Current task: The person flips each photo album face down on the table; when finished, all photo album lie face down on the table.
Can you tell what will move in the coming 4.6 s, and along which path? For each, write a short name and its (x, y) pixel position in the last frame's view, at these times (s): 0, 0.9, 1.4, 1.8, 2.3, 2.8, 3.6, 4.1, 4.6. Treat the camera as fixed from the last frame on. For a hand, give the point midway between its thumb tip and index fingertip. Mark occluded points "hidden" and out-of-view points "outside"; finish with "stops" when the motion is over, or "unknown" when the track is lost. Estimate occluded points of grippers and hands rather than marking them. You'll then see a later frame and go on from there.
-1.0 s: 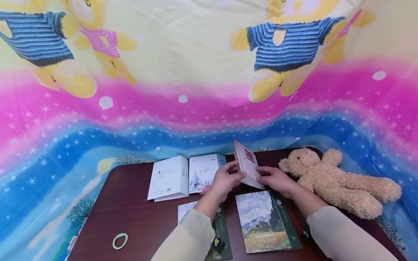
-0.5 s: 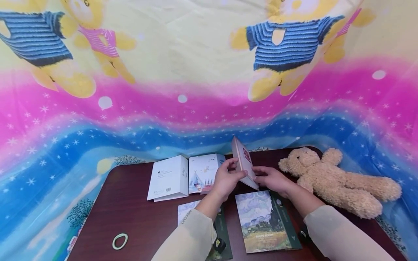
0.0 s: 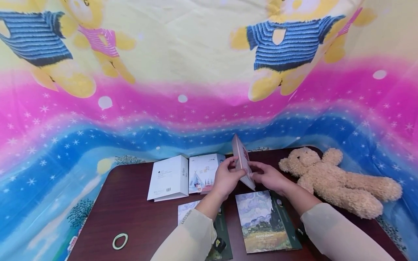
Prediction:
pale pink photo album with red square emblem: (243, 162) (244, 161) (247, 160) (250, 160) (254, 159) (255, 161) (254, 164) (252, 166) (251, 167)
left hand: (245, 164) (251, 163) (255, 163) (257, 165) (259, 167) (259, 172) (254, 177) (252, 177) (250, 177)
right hand: (251, 168) (250, 148) (252, 148) (255, 148) (261, 149) (266, 151) (274, 157) (273, 161) (272, 166)

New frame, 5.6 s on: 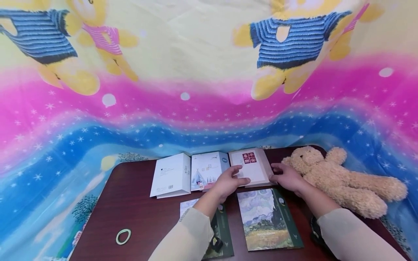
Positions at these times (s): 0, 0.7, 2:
left hand: (248, 173) (227, 174) (198, 205)
right hand: (273, 171) (267, 173) (262, 194)

